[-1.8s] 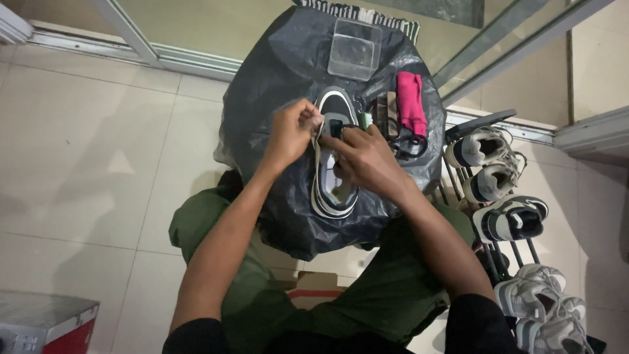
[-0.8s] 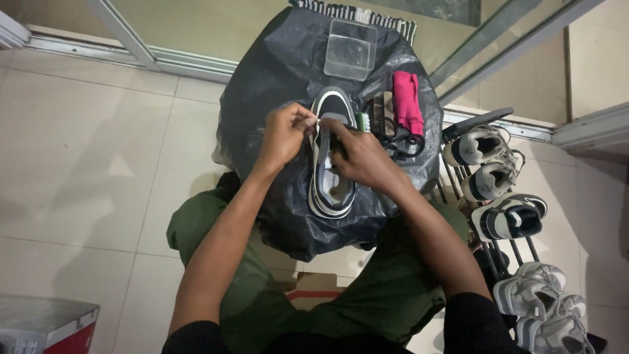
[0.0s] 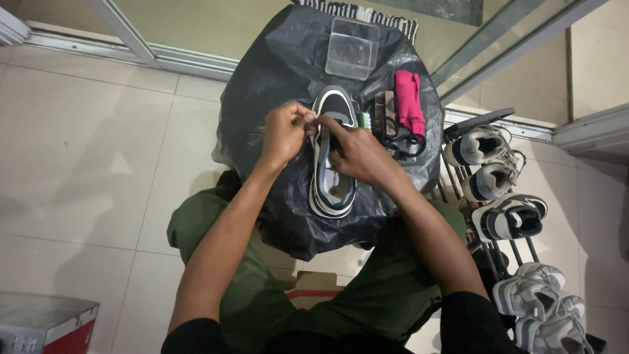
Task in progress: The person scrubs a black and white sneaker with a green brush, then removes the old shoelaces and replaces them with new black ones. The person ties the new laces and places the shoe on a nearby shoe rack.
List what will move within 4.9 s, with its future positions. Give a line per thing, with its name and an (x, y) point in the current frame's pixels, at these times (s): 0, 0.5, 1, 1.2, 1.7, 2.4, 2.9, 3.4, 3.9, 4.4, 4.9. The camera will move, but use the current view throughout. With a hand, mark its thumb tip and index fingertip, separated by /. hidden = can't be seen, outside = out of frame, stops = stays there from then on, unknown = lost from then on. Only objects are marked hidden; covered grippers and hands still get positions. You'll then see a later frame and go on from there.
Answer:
black shoelace: (316, 120) (309, 115) (311, 118) (315, 121) (294, 102) (307, 115) (314, 116) (316, 117) (306, 107) (301, 104) (319, 121)
left hand: (309, 113)/(313, 115) (286, 95)/(292, 101) (297, 103)/(312, 97) (309, 122)/(316, 120) (248, 67)/(246, 75) (298, 110)/(302, 113) (311, 115)/(318, 111) (313, 112)/(319, 113) (281, 88)/(287, 92) (259, 73)/(266, 76) (310, 115)/(310, 119)
right hand: (334, 158)/(320, 124) (335, 151)/(323, 126) (338, 150)/(325, 126) (340, 147)/(326, 124) (342, 149)/(327, 122) (345, 148)/(328, 123) (336, 143)/(320, 133) (317, 144)/(309, 133) (320, 148)/(316, 137) (328, 153)/(318, 134) (324, 146)/(317, 136)

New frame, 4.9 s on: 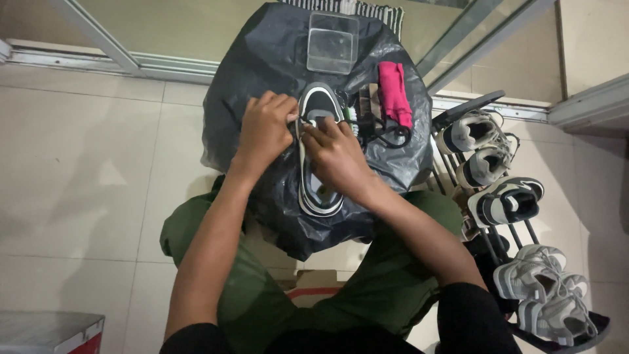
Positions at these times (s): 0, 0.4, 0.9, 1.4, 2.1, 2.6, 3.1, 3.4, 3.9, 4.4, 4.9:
black shoelace: (303, 121) (308, 122) (291, 109) (294, 112) (316, 119) (315, 120) (302, 122) (290, 115) (290, 117) (292, 114) (297, 116)
left hand: (293, 115)/(293, 119) (304, 116)/(297, 122) (274, 92)/(266, 101) (275, 111)/(276, 105) (298, 134)/(308, 115) (309, 125)/(306, 124) (304, 117)/(297, 120) (266, 96)/(262, 102) (265, 105)/(264, 108) (226, 94)/(227, 89) (208, 66)/(198, 56)
right hand: (308, 147)/(301, 137) (311, 150)/(303, 137) (319, 152)/(306, 141) (352, 135)/(350, 123) (378, 102)/(372, 90) (325, 145)/(321, 128) (322, 181)/(303, 138) (323, 169)/(307, 139) (318, 164)/(300, 137) (377, 96)/(381, 88) (410, 74)/(413, 50)

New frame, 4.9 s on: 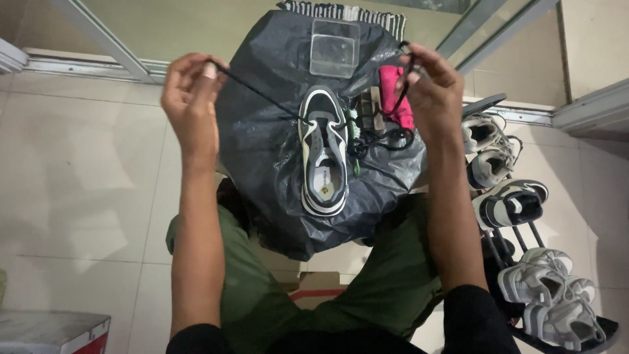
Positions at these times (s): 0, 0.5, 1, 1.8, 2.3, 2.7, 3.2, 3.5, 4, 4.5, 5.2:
black shoelace: (300, 117) (313, 123) (325, 134) (318, 137) (304, 143) (318, 130) (331, 130) (352, 136) (364, 141) (396, 138) (416, 103)
left hand: (215, 69)/(205, 60) (173, 66)/(156, 65) (322, 147)/(330, 132) (312, 119)/(314, 106) (279, 102)/(284, 93) (300, 115)/(304, 106) (312, 115)/(314, 108) (308, 98)/(312, 93) (397, 55)/(392, 43) outside unknown
right hand: (409, 76)/(411, 54) (457, 67)/(450, 58) (338, 122)/(336, 106) (319, 143)/(323, 129) (315, 148)/(311, 144) (333, 130)/(333, 107) (350, 121)/(352, 112) (386, 99)/(386, 87) (427, 65)/(437, 46) outside unknown

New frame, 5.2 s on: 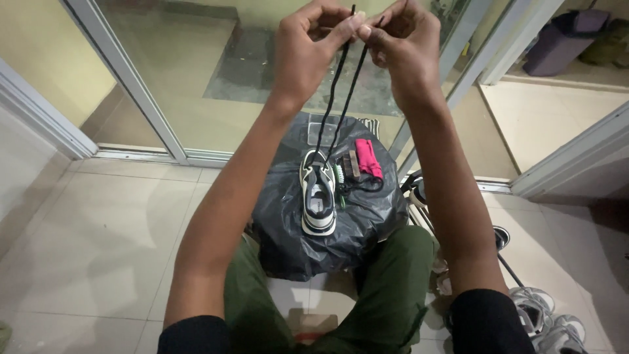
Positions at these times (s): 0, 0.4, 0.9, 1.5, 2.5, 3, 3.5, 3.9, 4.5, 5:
black shoelace: (337, 98) (335, 93) (341, 94) (341, 92) (341, 90) (344, 81) (348, 80) (350, 77) stops
left hand: (362, 20)/(357, 18) (360, 12)/(354, 5) (368, 9)/(363, 4) (369, 6)/outside outside unknown
right hand: (359, 25)/(379, 28) (361, 20)/(364, 22) (365, 6)/(375, 16) (365, 4)/(376, 8) outside outside outside outside outside outside

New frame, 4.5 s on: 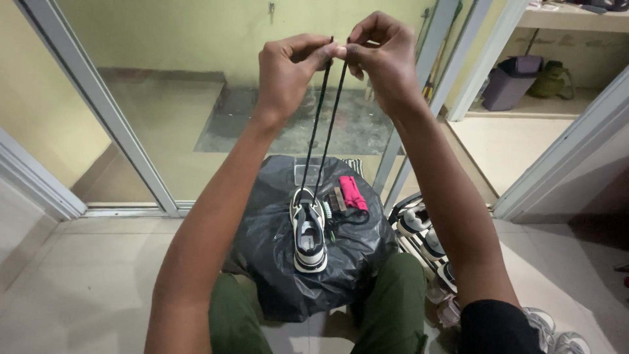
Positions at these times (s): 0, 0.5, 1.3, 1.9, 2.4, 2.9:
black shoelace: (325, 120) (325, 122) (299, 200) (303, 205) stops
left hand: (340, 50)/(337, 39) (339, 57)/(336, 47) (238, 176)/(238, 175) (311, 223)/(305, 205) (293, 221)/(295, 210) (292, 218)/(294, 208)
right hand: (332, 44)/(352, 45) (332, 52)/(350, 51) (314, 172)/(309, 171) (308, 206)/(305, 203) (305, 209)/(301, 203) (303, 211)/(302, 205)

